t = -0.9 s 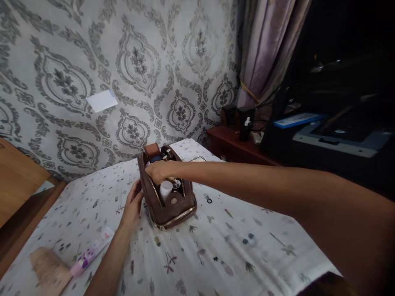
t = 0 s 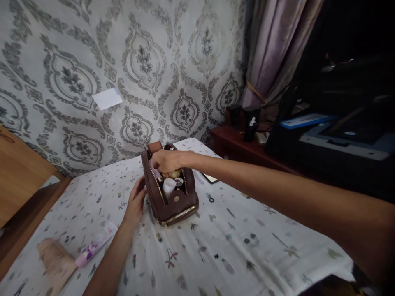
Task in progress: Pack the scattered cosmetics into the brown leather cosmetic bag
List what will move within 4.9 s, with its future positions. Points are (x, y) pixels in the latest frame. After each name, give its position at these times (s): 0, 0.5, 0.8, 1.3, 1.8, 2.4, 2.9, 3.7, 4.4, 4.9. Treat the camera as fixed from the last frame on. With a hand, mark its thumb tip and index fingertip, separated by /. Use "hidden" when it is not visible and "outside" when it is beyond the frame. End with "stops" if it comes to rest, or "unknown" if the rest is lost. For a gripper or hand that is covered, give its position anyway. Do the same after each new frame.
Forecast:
white and pink tube with purple print: (96, 245) (96, 245) (96, 245) (96, 245) (96, 245) (95, 240) (113, 225) (119, 226) (123, 211) (135, 209)
left hand: (148, 187)/(146, 175) (147, 188)/(146, 176) (141, 191)/(140, 182) (99, 212)/(101, 206) (42, 251)/(37, 246) (96, 247)/(101, 229) (110, 224)/(113, 217) (118, 228)/(124, 219) (120, 219)/(127, 207) (131, 215)/(137, 208)
right hand: (164, 171)/(161, 177) (162, 174)/(153, 178) (152, 238)/(155, 246) (127, 250)/(119, 252) (125, 243)/(123, 242) (127, 240)/(126, 240) (125, 249)/(122, 234) (128, 241)/(129, 231) (128, 236)/(132, 223) (150, 216)/(155, 203)

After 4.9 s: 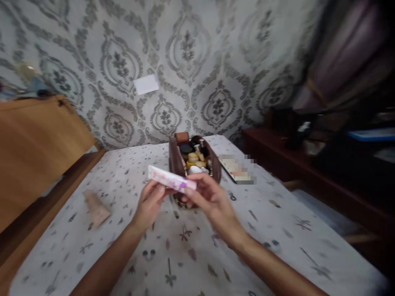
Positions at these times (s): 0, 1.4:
white and pink tube with purple print: (172, 179) (195, 147)
left hand: (164, 185)/(168, 182) (178, 172)/(185, 165)
right hand: (184, 188)/(186, 180) (199, 134)/(197, 135)

